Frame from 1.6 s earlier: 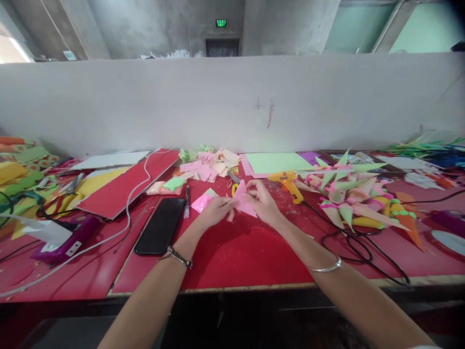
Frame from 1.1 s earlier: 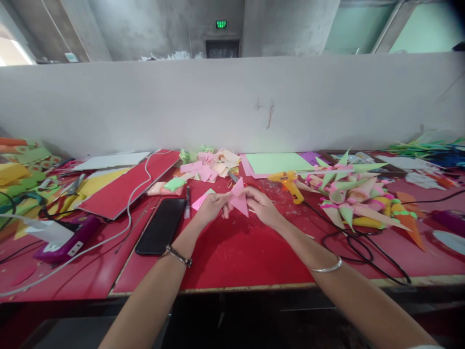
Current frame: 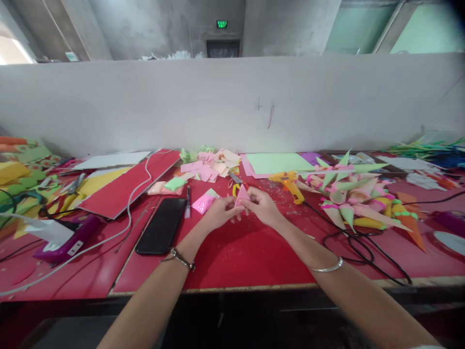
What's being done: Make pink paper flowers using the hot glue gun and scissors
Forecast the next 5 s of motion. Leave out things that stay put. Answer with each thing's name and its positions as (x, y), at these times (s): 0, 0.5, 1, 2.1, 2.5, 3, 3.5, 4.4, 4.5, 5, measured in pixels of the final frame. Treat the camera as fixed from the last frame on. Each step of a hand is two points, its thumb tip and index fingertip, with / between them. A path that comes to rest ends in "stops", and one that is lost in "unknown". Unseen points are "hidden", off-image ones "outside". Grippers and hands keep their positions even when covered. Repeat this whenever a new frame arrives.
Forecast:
pink paper triangle: (242, 196) (242, 194) (244, 199) (238, 190) (242, 186) (240, 198) (238, 198) (228, 187) stops
pink paper triangle: (238, 209) (237, 214) (236, 220) (230, 208) (229, 207) (231, 205) (231, 206) (232, 214) stops
thin wooden stick: hidden hidden hidden (252, 211) (252, 210) (253, 211) (253, 211) (302, 221) (308, 223) (295, 210)
left hand: (245, 207)/(243, 213) (242, 204)/(244, 216) (246, 212)/(244, 222) (237, 198)/(229, 217) (229, 192)/(230, 207) (231, 213)/(229, 195) (232, 210)/(229, 204) (224, 193)/(223, 195) stops
right hand: (241, 201)/(249, 204) (240, 200)/(241, 202) (240, 200)/(244, 208) (244, 194)/(242, 201) (249, 190)/(253, 198) (245, 198)/(249, 200) (245, 198)/(247, 194) (250, 209)/(252, 205) (253, 207)/(250, 206) (251, 202)/(245, 202)

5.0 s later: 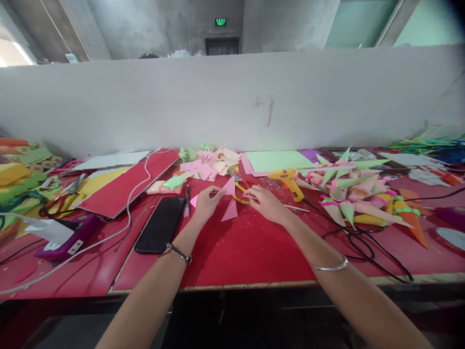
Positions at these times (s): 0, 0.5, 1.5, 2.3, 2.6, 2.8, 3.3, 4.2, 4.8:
pink paper triangle: (230, 187) (232, 188) (237, 190) (241, 190) (241, 190) (242, 191) (242, 193) (242, 194) (240, 199)
thin wooden stick: (294, 207) (287, 213) (236, 197) hidden hidden hidden hidden hidden hidden
left hand: (224, 190)/(223, 196) (225, 190)/(227, 193) (230, 191)/(229, 193) (233, 192)/(232, 188) (234, 190)/(235, 199) (232, 190)/(235, 202) (231, 191)/(232, 206) (237, 197)/(233, 207) (231, 192)/(228, 212)
right hand: (250, 200)/(243, 201) (244, 195)/(237, 181) (239, 199)/(241, 208) (239, 197)/(238, 201) (239, 197)/(235, 197) (239, 197)/(236, 197) (237, 200)/(243, 208) (238, 199)/(240, 210) (235, 205)/(247, 219)

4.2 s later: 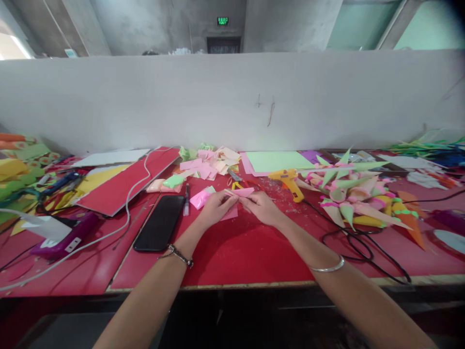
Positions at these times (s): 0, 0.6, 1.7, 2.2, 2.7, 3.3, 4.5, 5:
pink paper triangle: (243, 193) (240, 198) (239, 196) (242, 197) (234, 196) stops
thin wooden stick: hidden hidden hidden hidden (289, 223) hidden (286, 211) (285, 211)
left hand: (237, 196)/(233, 206) (232, 191)/(228, 211) (230, 187)/(231, 201) (232, 191)/(226, 206) (229, 189)/(224, 205) (230, 189)/(224, 205) (230, 189)/(224, 209) (234, 193)/(227, 209)
right hand: (239, 198)/(241, 209) (236, 204)/(247, 218) (236, 199)/(236, 212) (237, 201)/(244, 215) (242, 203)/(230, 194) (237, 200)/(234, 206) (237, 200)/(237, 202) (238, 200)/(242, 205)

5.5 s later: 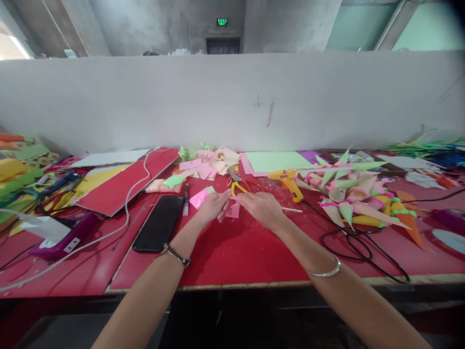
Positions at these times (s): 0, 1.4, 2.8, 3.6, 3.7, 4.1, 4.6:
pink paper triangle: (233, 210) (233, 210) (223, 198) (229, 185) (228, 183) (224, 182) (235, 197)
thin wooden stick: (288, 209) (283, 215) (250, 191) (242, 189) (237, 191) (233, 193) (241, 186)
left hand: (232, 190)/(224, 210) (229, 191)/(228, 201) (228, 187)/(229, 200) (227, 186)/(232, 193) (228, 187)/(233, 193) (221, 184)/(225, 189) (232, 200)/(232, 205)
right hand: (240, 202)/(241, 203) (237, 200)/(236, 190) (245, 192)/(243, 184) (242, 192)/(238, 197) (240, 194)/(238, 201) (242, 193)/(240, 198) (246, 191)/(243, 197)

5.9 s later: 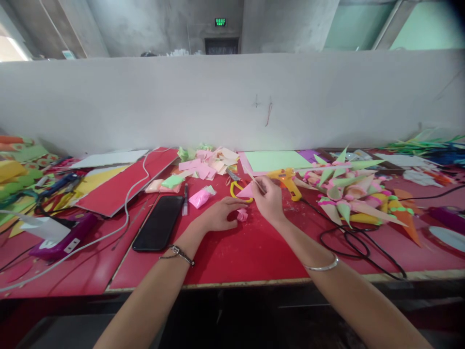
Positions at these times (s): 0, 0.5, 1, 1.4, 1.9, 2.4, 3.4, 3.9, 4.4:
pink paper triangle: (243, 215) (248, 212) (248, 215) (248, 219) (249, 216) (236, 203) stops
pink paper triangle: (246, 192) (245, 192) (245, 193) (244, 193) (244, 193) (244, 193) (243, 192) (236, 193) (235, 188)
thin wooden stick: (256, 181) (254, 181) (251, 179) (250, 179) (250, 180) (249, 179) (247, 180) (242, 182) (232, 192)
left hand: (235, 223)/(250, 208) (237, 216)/(239, 215) (241, 221)/(242, 215) (239, 219)/(239, 219) (240, 216)/(242, 214) (227, 203)/(226, 207) (215, 199)/(231, 198) (233, 195)/(232, 198) (233, 194)/(233, 195)
right hand: (254, 183)/(253, 187) (253, 184)/(251, 189) (253, 185)/(251, 190) (252, 186)/(251, 190) (251, 186)/(250, 190) (251, 186)/(251, 190) (250, 186)/(247, 188) (244, 189)/(241, 189) (237, 195)/(237, 201)

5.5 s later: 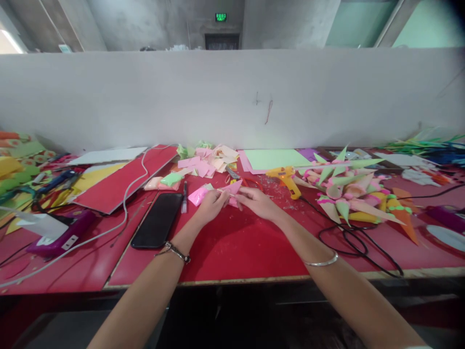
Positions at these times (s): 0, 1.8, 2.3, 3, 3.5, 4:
pink paper triangle: (233, 189) (240, 192) stops
left hand: (228, 190)/(223, 206) (232, 188)/(235, 206) (230, 188)/(230, 208) stops

